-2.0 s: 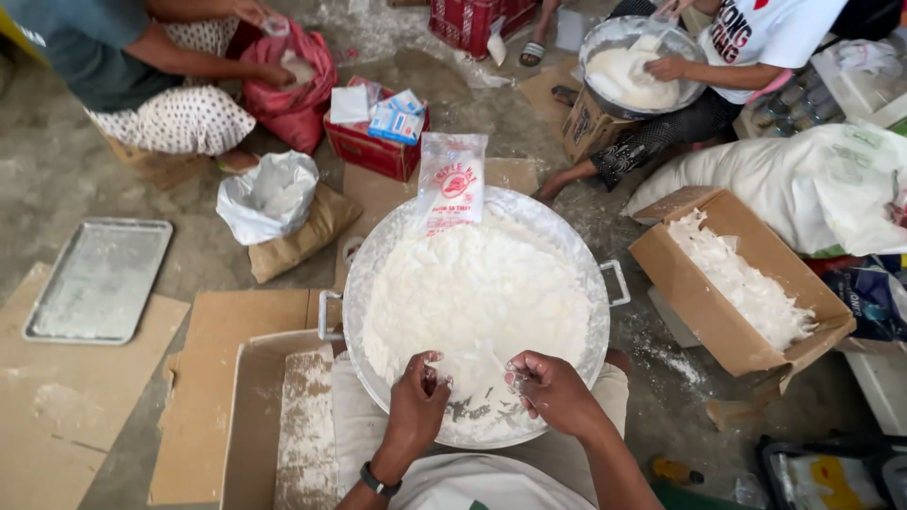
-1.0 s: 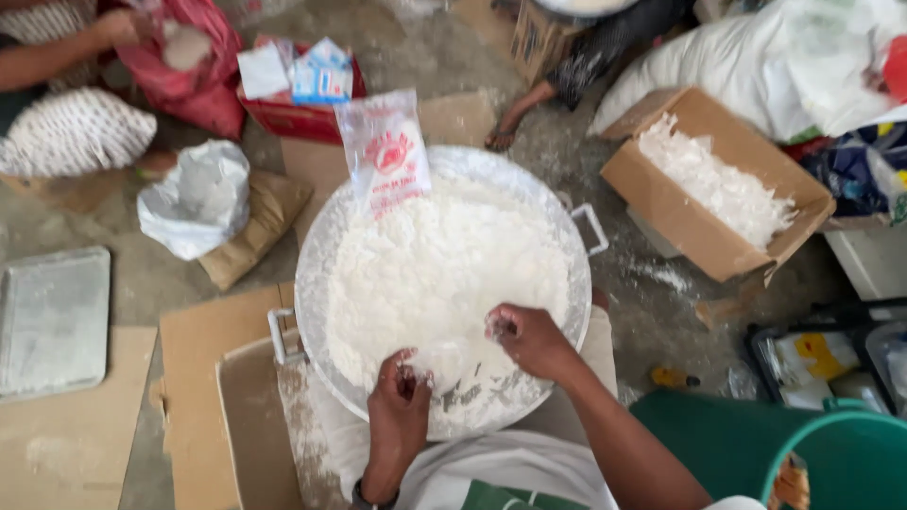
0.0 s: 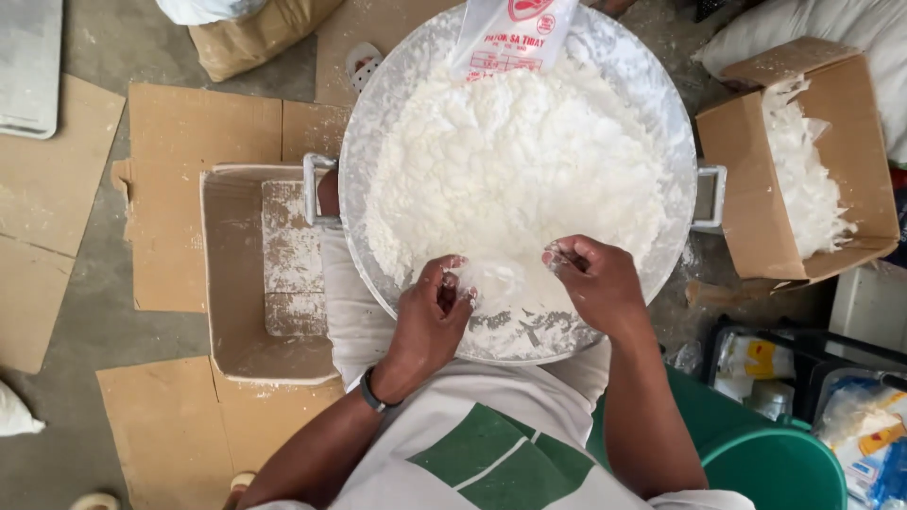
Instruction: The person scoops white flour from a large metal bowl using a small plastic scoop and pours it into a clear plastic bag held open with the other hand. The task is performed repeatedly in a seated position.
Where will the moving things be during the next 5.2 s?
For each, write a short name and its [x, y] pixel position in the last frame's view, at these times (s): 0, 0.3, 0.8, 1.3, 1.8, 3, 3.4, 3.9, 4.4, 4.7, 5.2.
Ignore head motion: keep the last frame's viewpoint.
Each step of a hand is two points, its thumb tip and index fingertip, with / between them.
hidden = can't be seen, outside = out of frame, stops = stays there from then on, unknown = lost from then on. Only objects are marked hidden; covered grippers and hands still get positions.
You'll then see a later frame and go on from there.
small translucent plastic scoop: [536, 248] [528, 306] [530, 226] [525, 249] [523, 244] [502, 243] [519, 274] [501, 254] [518, 281] [540, 269] [493, 253]
left hand: [467, 294]/[461, 263] [463, 293]/[458, 265] [471, 302]/[466, 273] [467, 299]/[461, 267] [471, 309]/[465, 278] [470, 318]/[463, 282] [465, 311]/[454, 276] [472, 325]/[465, 289] [465, 315]/[454, 276] [468, 314]/[458, 277] [467, 322]/[457, 285]
right hand: [554, 261]/[551, 256] [550, 313]/[544, 312] [547, 234]/[541, 234] [544, 256]/[545, 257] [538, 253]/[539, 251] [520, 246]/[513, 242] [544, 283]/[538, 277] [525, 256]/[518, 251] [550, 293]/[540, 284] [565, 274]/[560, 271] [514, 252]/[512, 247]

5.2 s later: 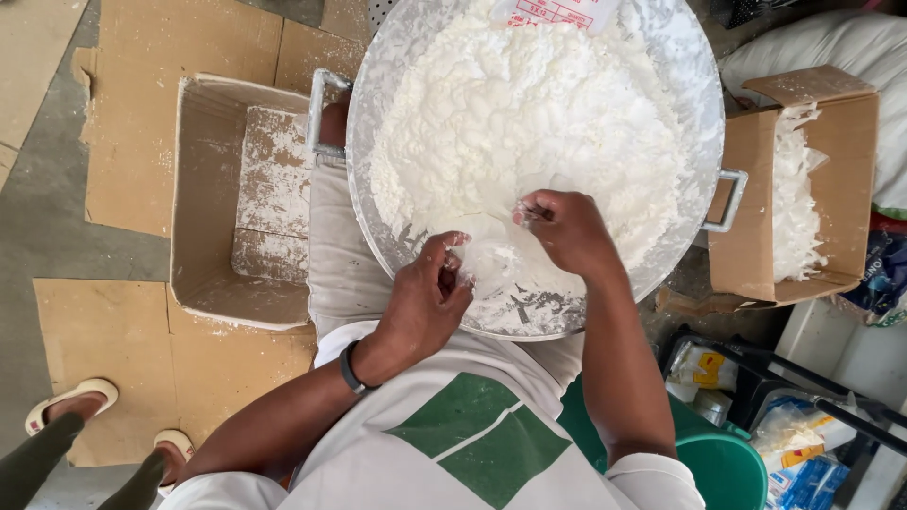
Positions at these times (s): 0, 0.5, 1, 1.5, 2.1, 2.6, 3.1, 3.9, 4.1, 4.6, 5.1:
small translucent plastic scoop: [500, 215] [552, 240] [485, 209] [547, 258] [479, 213] [545, 254] [547, 207] [542, 216] [540, 205] [507, 172] [525, 190]
right hand: [522, 219]/[520, 213] [580, 250]/[571, 243] [508, 210]/[503, 209] [578, 266]/[570, 259] [507, 216]/[502, 211] [574, 261]/[566, 254] [573, 235]/[564, 230] [566, 245]/[556, 238] [560, 227]/[554, 219] [528, 192]/[519, 192] [543, 208]/[538, 206]

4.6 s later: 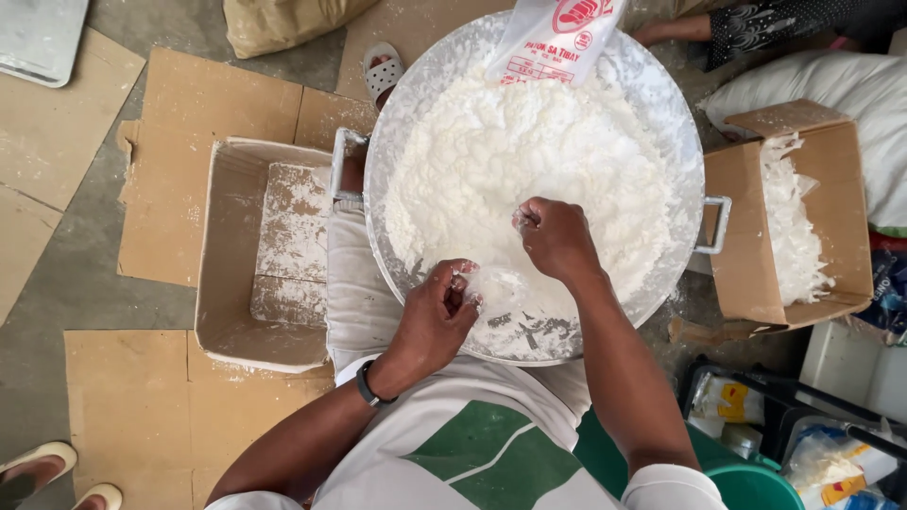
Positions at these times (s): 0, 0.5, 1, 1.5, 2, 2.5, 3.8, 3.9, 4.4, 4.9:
small translucent plastic scoop: [507, 208] [526, 224] [527, 223] [511, 216] [512, 240] [542, 261] [542, 239] [534, 225] [496, 228] [554, 254]
right hand: [528, 225]/[520, 225] [543, 238]/[538, 238] [545, 240]/[541, 240] [532, 232]/[527, 227] [540, 261]/[533, 251] [574, 280]/[566, 272] [559, 254]/[558, 251] [548, 243]/[547, 240] [521, 235]/[517, 232] [577, 268]/[573, 267]

